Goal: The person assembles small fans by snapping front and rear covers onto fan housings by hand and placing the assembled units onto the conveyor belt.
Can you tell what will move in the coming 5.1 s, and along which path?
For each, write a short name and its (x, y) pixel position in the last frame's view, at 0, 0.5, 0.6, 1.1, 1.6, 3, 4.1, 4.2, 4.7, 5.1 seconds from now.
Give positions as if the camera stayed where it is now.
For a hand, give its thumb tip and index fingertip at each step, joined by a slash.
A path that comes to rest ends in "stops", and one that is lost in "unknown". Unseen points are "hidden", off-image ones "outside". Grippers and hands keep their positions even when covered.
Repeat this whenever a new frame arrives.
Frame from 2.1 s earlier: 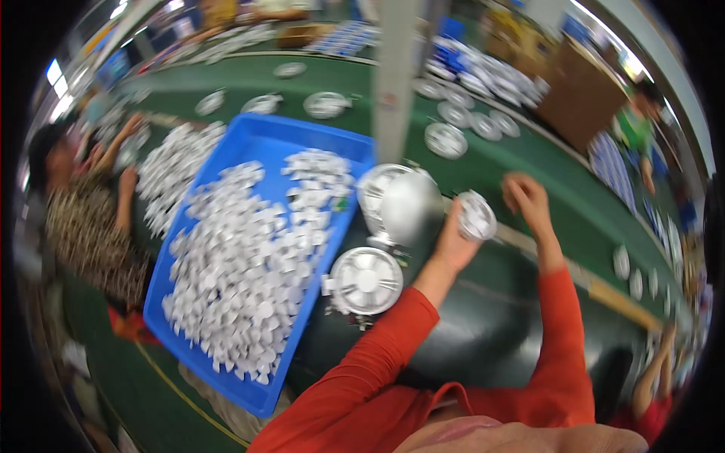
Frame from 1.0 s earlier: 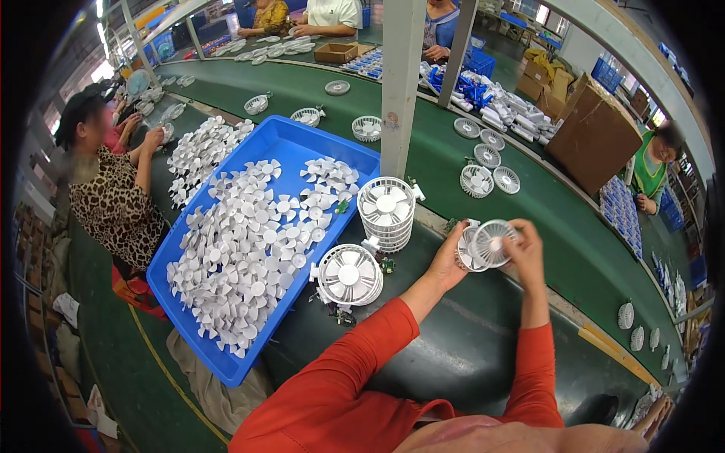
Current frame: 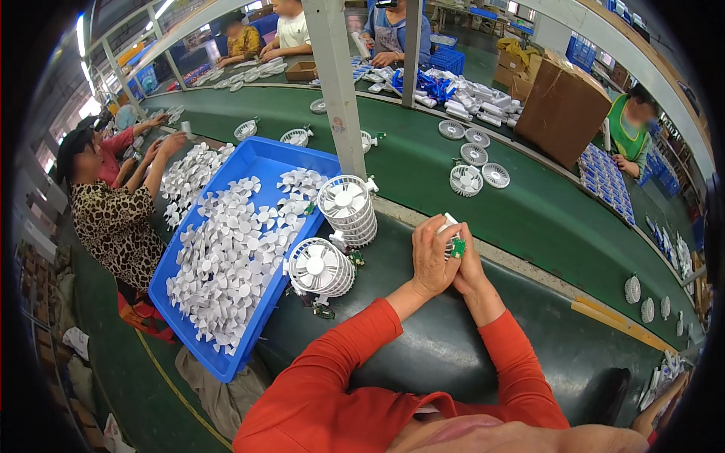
white fan housing: (452, 240) (534, 213) (554, 225) (617, 276) stops
white fan housing: (466, 180) (466, 180) (466, 180) (451, 212) (460, 213) (467, 201) (473, 257) (468, 235) (452, 237) (438, 239)
white fan housing: (364, 142) (364, 142) (364, 142) (364, 142) (364, 142) (364, 142) (364, 142) (364, 142) (461, 176) (438, 220)
round white grille cover: (459, 241) (536, 213) (557, 225) (621, 275) stops
round white grille cover: (495, 174) (495, 174) (495, 174) (508, 186) (532, 190) (532, 190) (515, 269) (521, 257) (523, 251) (531, 250)
round white grille cover: (473, 154) (473, 154) (473, 154) (473, 154) (501, 167) (457, 290) stops
round white grille cover: (477, 137) (477, 137) (477, 137) (477, 137) (477, 137) (532, 217) (534, 303) stops
left hand: (460, 249)/(455, 224) (451, 217)/(449, 197) (461, 200)/(450, 183) (444, 197)/(442, 193) (440, 200)/(442, 194) (459, 188)/(462, 188) (474, 236)/(475, 241) (462, 216)/(463, 219) (446, 170)/(440, 175) (418, 211)/(418, 212)
right hand: (464, 223)/(438, 224) (513, 211)/(529, 200) (537, 227)/(555, 219) (514, 195)/(524, 183) (493, 158)/(502, 149) (529, 228)/(536, 226) (530, 260)/(522, 247) (535, 254)/(529, 240) (511, 258)/(521, 238) (521, 260)/(528, 240)

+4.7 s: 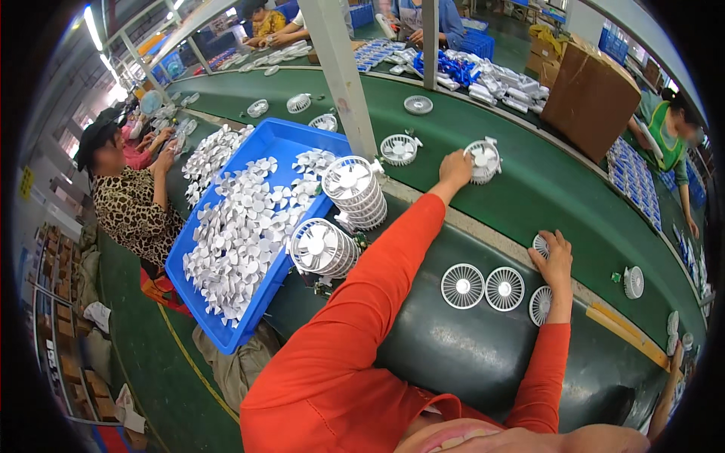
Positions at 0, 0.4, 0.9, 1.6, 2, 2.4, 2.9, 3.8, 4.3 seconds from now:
white fan housing: (469, 225) (451, 226) (426, 226) stops
white fan housing: (481, 161) (451, 205) (480, 228) (469, 214) (563, 237) (633, 294) stops
white fan housing: (399, 148) (399, 148) (399, 148) (399, 148) (399, 148) (459, 172) (457, 166) (479, 219) (502, 205)
round white grille cover: (544, 246) (551, 245) (498, 224) (479, 215) (569, 236) (636, 293) stops
round white grille cover: (418, 104) (418, 104) (418, 104) (418, 104) (418, 104) (418, 104) (470, 136) (486, 220) (504, 203)
left hand: (467, 154)/(462, 159) (434, 194)/(434, 196) (468, 198)/(479, 200) (472, 217)/(470, 197) (448, 166)/(439, 148) (441, 164)/(433, 161) (452, 160)/(449, 160) (472, 189)/(489, 193) (496, 214)/(486, 199)
right hand: (530, 252)/(542, 232) (540, 255)/(549, 234) (473, 240)/(489, 200) (484, 227)/(484, 200) (558, 218)/(573, 207) (488, 151)/(491, 138) (477, 156)/(486, 152) (481, 225)/(497, 193) (514, 217)/(495, 207)

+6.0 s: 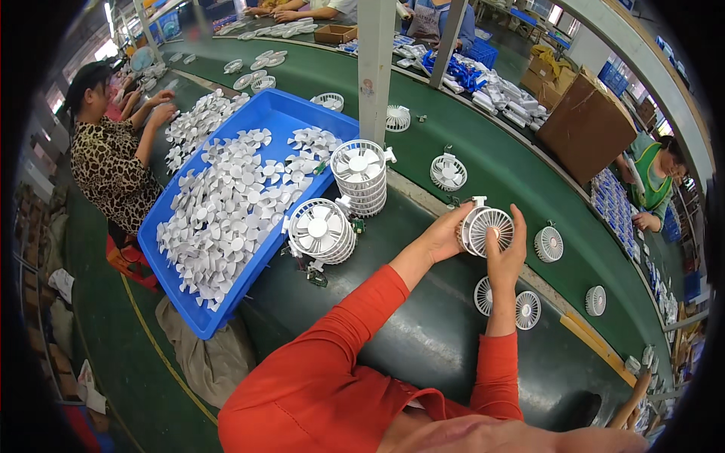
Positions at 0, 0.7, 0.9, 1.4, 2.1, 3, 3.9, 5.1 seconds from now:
white fan housing: (481, 231) (503, 219) (532, 226) (624, 276) stops
white fan housing: (449, 172) (449, 172) (449, 172) (482, 197) (475, 230) (513, 225) (508, 226) (604, 258)
white fan housing: (395, 118) (395, 118) (395, 118) (395, 118) (395, 118) (395, 118) (395, 118) (507, 205)
round white grille cover: (491, 232) (509, 218) (538, 227) (626, 276) stops
round white grille cover: (526, 310) (526, 310) (526, 310) (527, 311) (516, 238) (520, 228) (516, 226) (607, 257)
round white grille cover: (485, 296) (485, 296) (485, 296) (485, 296) (485, 296) (485, 296) (485, 296) (526, 279)
left hand: (467, 199)/(487, 206) (484, 221)/(482, 209) (497, 227)/(486, 197) (475, 187)/(473, 172) (464, 203)/(471, 201) (498, 220)/(503, 212) (506, 229)/(503, 213) (496, 183)/(510, 189)
right hand: (492, 231)/(508, 209) (494, 230)/(487, 207) (521, 225)/(541, 212) (489, 322)/(513, 296) (484, 233)/(506, 209) (499, 237)/(502, 215) (512, 236)/(494, 216) (513, 284)/(515, 279)

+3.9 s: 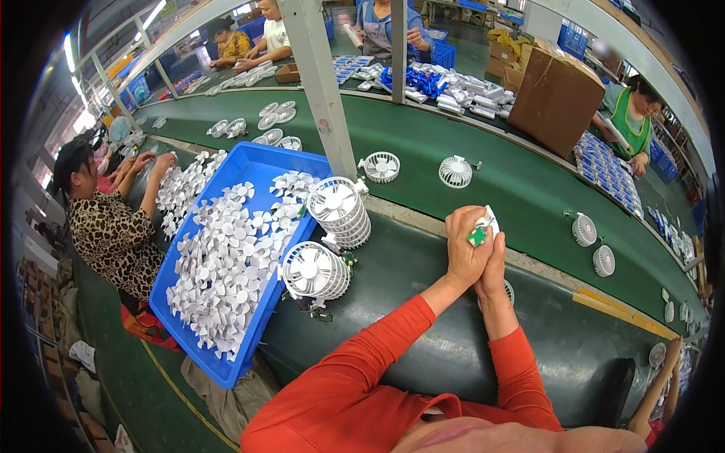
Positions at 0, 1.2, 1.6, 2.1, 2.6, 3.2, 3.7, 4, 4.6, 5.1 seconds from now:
white fan housing: (485, 228) (608, 250) stops
white fan housing: (455, 171) (493, 203) (482, 231) (499, 232) (485, 235) (576, 233) stops
white fan housing: (381, 166) (381, 166) (381, 166) (381, 166) (381, 166) (381, 166) (381, 166) (381, 166) (490, 206) (402, 159)
round white grille cover: (493, 225) (610, 250) stops
round white grille cover: (506, 293) (528, 269) (492, 232) (507, 237) (491, 235) (578, 232) stops
left hand: (489, 228)/(483, 212) (473, 183)/(489, 185) (463, 204)/(484, 206) (466, 209)/(484, 203) (471, 218)/(467, 204) (600, 361)/(625, 371) (584, 342)/(611, 340) (564, 340)/(596, 332) (487, 287)/(492, 290) (483, 296)/(494, 297)
right hand: (499, 232)/(479, 216) (513, 277)/(514, 271) (483, 236)/(497, 208) (482, 263)/(505, 210) (480, 233)/(484, 210) (485, 237)/(489, 222) (483, 237)/(488, 222) (481, 233)/(487, 218) (480, 228)/(493, 202) (410, 179)/(414, 153)

